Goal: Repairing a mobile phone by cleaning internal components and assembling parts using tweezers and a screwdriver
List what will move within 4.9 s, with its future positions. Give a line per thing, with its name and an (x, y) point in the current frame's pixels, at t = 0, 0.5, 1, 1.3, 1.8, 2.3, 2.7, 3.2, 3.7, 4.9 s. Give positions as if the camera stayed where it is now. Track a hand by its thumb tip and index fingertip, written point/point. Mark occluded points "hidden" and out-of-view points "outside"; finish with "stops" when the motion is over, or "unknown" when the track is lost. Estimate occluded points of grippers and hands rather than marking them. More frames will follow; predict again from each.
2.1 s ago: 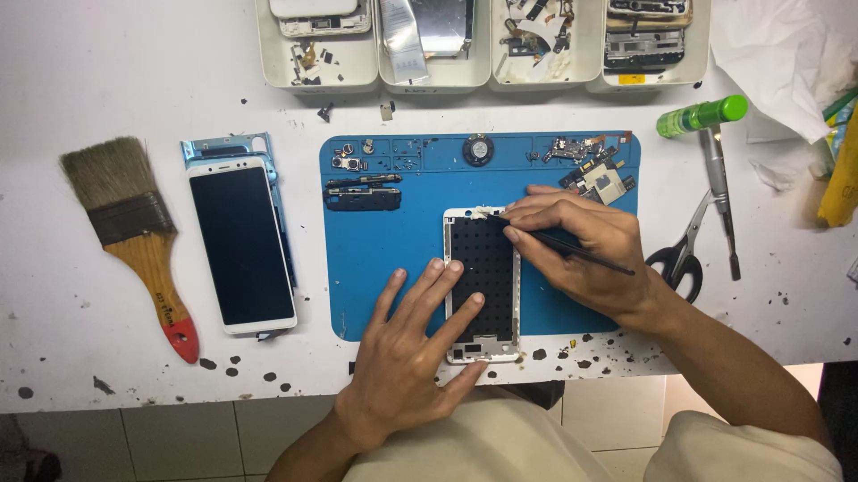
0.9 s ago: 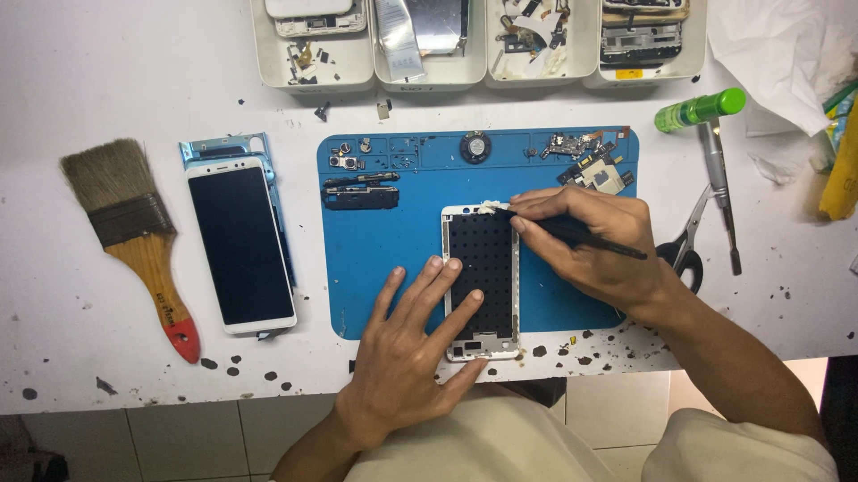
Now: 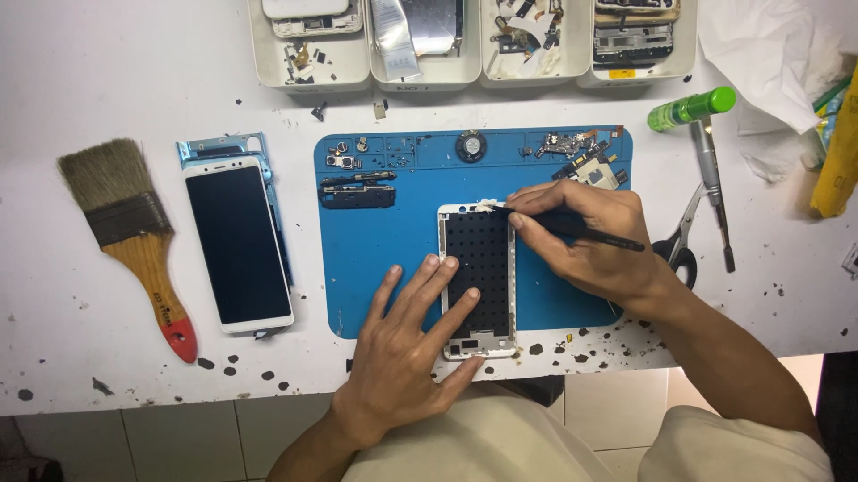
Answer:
black tweezers: (571, 229) (566, 233) (566, 229) (553, 232) (635, 197) (597, 208) (582, 211) (595, 221) (619, 290) (596, 285)
small white tissue wad: (488, 205) (486, 205) (483, 205) (474, 205) (526, 198) (520, 233) (516, 253) (505, 277) (505, 284) (522, 285)
left hand: (483, 357)/(479, 291) (483, 356)/(478, 290) (483, 356)/(479, 291) (483, 357)/(478, 290) (489, 376)/(479, 297) (486, 291)/(466, 259) (523, 288)/(491, 253) (491, 279)/(488, 255) (491, 283)/(470, 262) (515, 296)/(522, 287)
right hand: (512, 217)/(522, 214) (508, 219)/(521, 216) (507, 222)/(517, 214) (496, 226)/(506, 215) (576, 188)/(579, 197) (570, 198)/(560, 223) (561, 200)/(536, 233) (566, 212)/(552, 241) (547, 272)/(523, 257) (523, 281)/(514, 278)

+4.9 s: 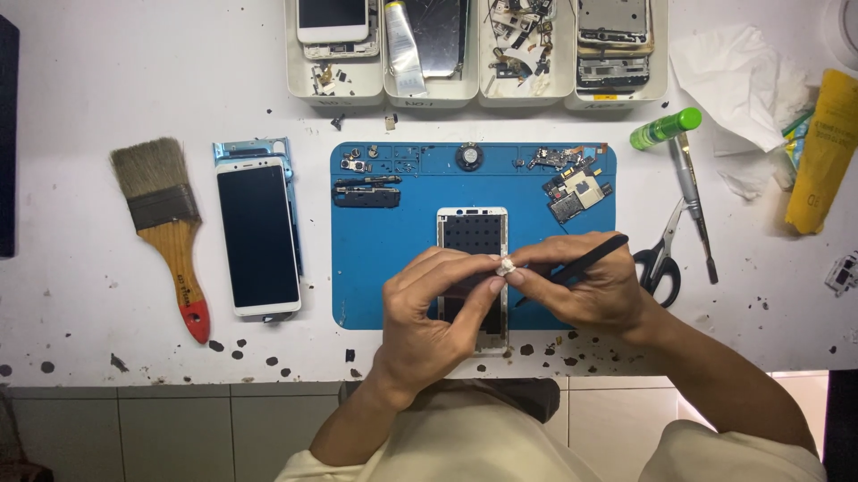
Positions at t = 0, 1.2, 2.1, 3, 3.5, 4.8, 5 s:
black tweezers: (572, 269) (588, 269) (571, 241) (568, 217) (576, 214) (582, 219) (575, 222)
small white tissue wad: (505, 266) (468, 260) (470, 254) (464, 208) (473, 214) (482, 203) (486, 199)
left hand: (499, 275)/(504, 263) (469, 270)/(452, 252) (471, 267)/(462, 253) (458, 217)/(456, 205) (469, 225)/(466, 211) (453, 229)/(449, 173) (431, 239)/(437, 221)
right hand: (508, 266)/(500, 261) (542, 273)/(530, 269) (532, 254)/(541, 236) (542, 221)/(526, 196) (548, 214)/(539, 206) (537, 219)/(526, 204) (534, 213)/(528, 202)

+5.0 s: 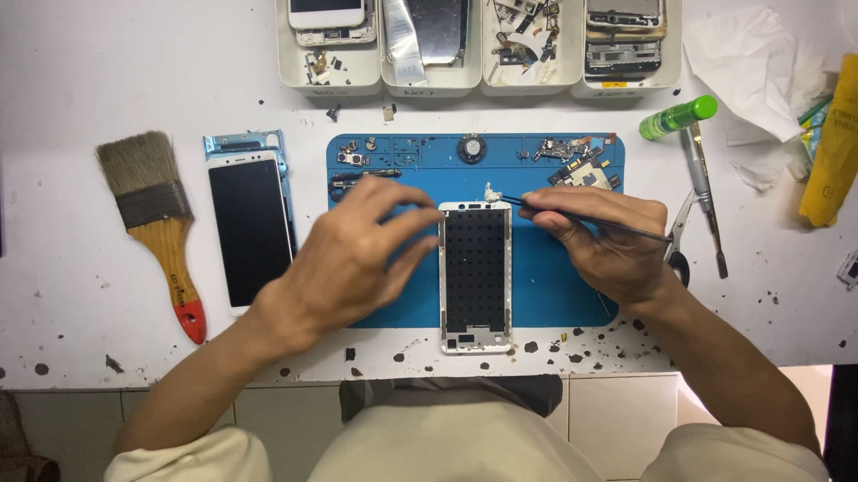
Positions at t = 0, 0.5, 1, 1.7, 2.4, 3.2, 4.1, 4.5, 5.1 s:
black tweezers: (585, 218) (546, 229) (543, 226) (554, 215) (540, 218) stops
small white tissue wad: (491, 194) (473, 198) stops
left hand: (433, 237)/(440, 217) (464, 286)/(469, 242) stops
right hand: (542, 209)/(535, 197) (502, 218)/(494, 214) (502, 216)/(493, 212) (509, 205)/(504, 204) (501, 207)/(494, 204) stops

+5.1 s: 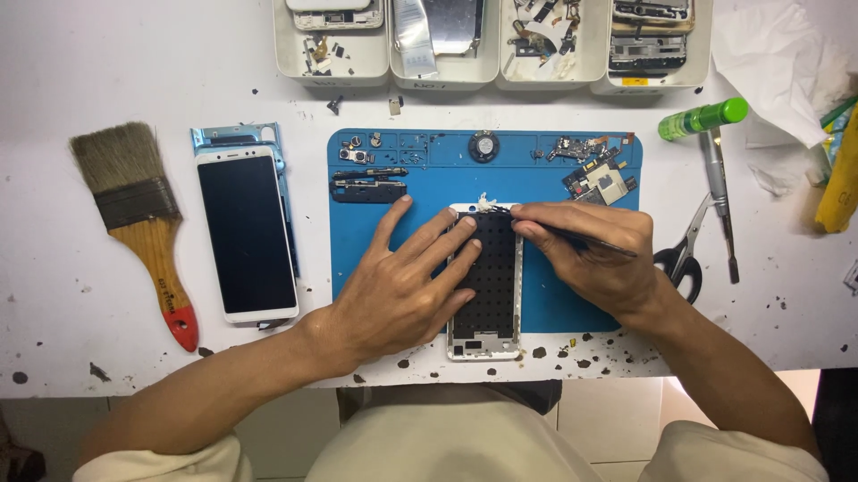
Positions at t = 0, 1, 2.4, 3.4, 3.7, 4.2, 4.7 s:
right hand: (521, 217)/(512, 210) (512, 230)/(500, 224) (518, 225)/(509, 217) (524, 221)/(517, 215) (513, 224)/(504, 217) (529, 215)/(522, 214) (518, 219)/(508, 211)

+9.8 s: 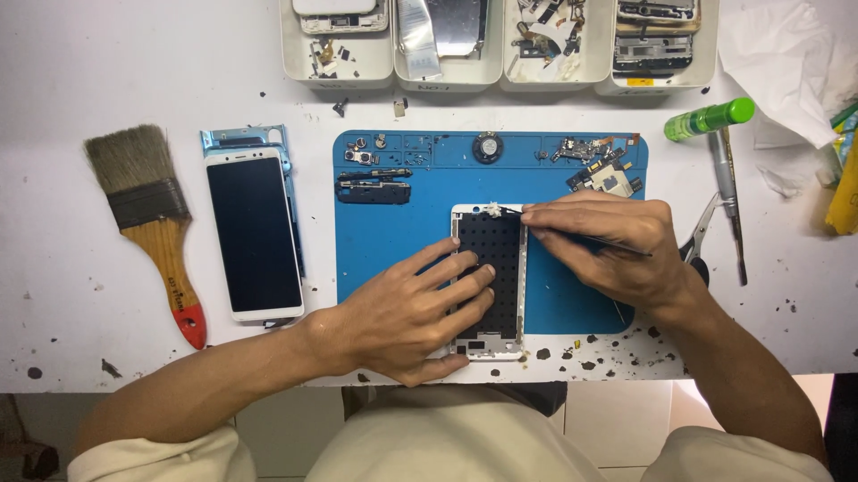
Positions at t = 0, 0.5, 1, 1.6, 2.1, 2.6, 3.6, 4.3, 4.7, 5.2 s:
black tweezers: (575, 233) (574, 234) (570, 234) (551, 239) (544, 242) (531, 246) (566, 243) (564, 247) (563, 247) (567, 237)
small white tissue wad: (492, 209) (493, 208) (490, 208) (474, 209) (468, 211) (457, 215) (485, 216) (484, 220) (483, 218) (490, 211)
right hand: (533, 232)/(527, 221) (531, 232)/(525, 220) (528, 232)/(522, 220) (512, 231)/(506, 219) (507, 234)/(499, 219) (498, 234)/(489, 221) (528, 233)/(519, 220) (527, 235)/(517, 225) (525, 233)/(517, 224) (530, 230)/(522, 218)

